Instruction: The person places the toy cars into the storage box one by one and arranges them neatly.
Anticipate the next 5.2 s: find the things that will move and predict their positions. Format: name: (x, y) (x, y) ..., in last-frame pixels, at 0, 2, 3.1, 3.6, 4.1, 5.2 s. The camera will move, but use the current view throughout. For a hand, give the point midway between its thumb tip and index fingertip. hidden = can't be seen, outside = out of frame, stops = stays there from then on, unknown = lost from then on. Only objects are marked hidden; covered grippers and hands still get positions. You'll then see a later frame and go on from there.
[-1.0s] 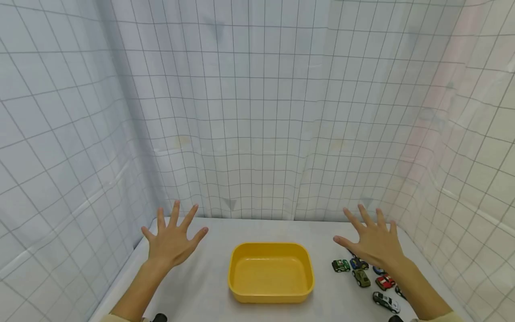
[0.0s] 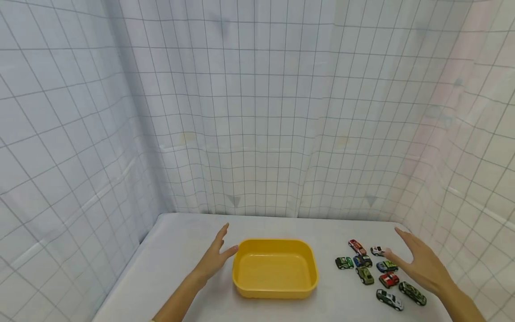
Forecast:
green camouflage toy car: (413, 293) (416, 288) (383, 256) (364, 251) (346, 244) (309, 246)
left hand: (225, 234) (230, 260) stops
right hand: (382, 239) (399, 289) (368, 254) (350, 250) (331, 244) (295, 246)

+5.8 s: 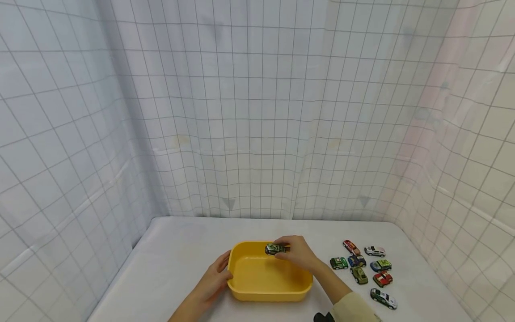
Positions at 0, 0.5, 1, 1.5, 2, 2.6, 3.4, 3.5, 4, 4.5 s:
green camouflage toy car: (278, 249) (252, 258) (249, 261) stops
right hand: (265, 251) (241, 260) (240, 261) (240, 259) (245, 260) (254, 259) (276, 256) (279, 255) (284, 254) (294, 254)

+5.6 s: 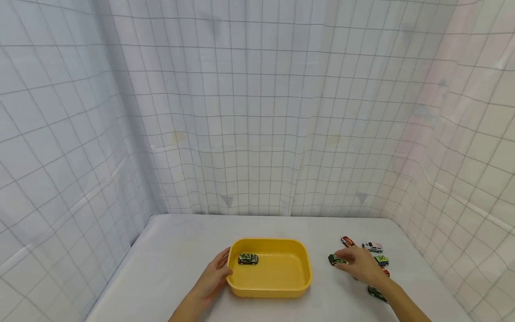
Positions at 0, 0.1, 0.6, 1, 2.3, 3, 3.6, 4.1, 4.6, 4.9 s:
white and green toy police car: (379, 293) (379, 293) (379, 293) (379, 293) (379, 282) (364, 265) (347, 257) (334, 253) (316, 250) (305, 251)
right hand: (326, 259) (328, 261) (347, 271) (360, 279) (361, 282) (348, 264) (334, 257) (318, 253) (300, 249) (289, 252)

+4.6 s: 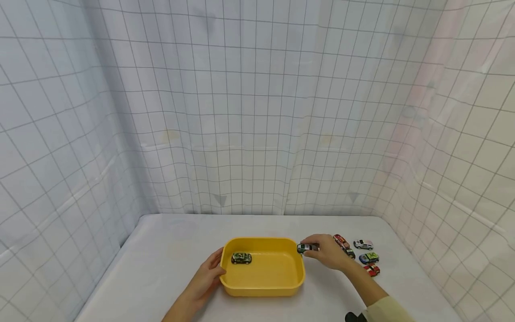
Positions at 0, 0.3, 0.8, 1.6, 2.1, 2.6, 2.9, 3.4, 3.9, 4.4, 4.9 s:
white and green toy police car: (309, 248) (298, 249) (278, 251) (265, 253) (263, 257) stops
right hand: (293, 248) (282, 250) (263, 252) (250, 254) (249, 257) (249, 255) (252, 251) (257, 250) (272, 246) (288, 244) (301, 245)

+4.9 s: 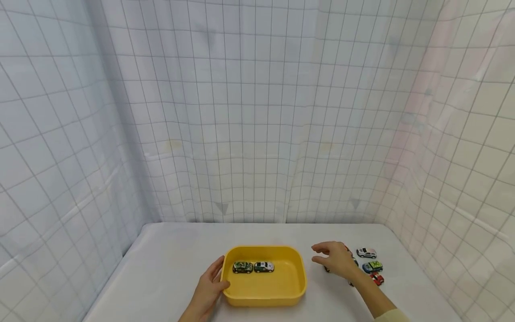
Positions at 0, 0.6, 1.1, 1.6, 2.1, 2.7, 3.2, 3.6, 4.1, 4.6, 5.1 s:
short red toy car: (376, 279) (376, 279) (376, 279) (376, 279) (376, 279) (377, 279) (378, 280) (373, 271) (353, 258) (323, 249) (304, 246)
right hand: (303, 252) (331, 254) (341, 258) (357, 267) (361, 273) (365, 279) (367, 281) (363, 273) (342, 258) (313, 252) (293, 248)

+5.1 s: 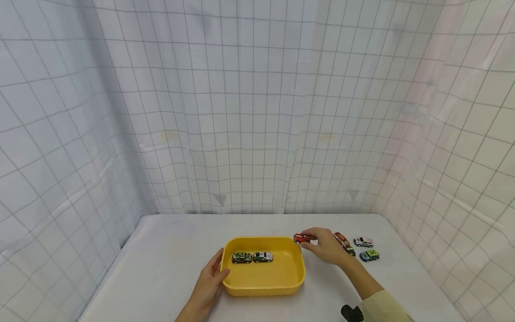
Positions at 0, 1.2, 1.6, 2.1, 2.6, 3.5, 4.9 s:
short red toy car: (303, 238) (279, 256) stops
right hand: (291, 240) (273, 256) (271, 257) (268, 250) (272, 247) (293, 245) (335, 255)

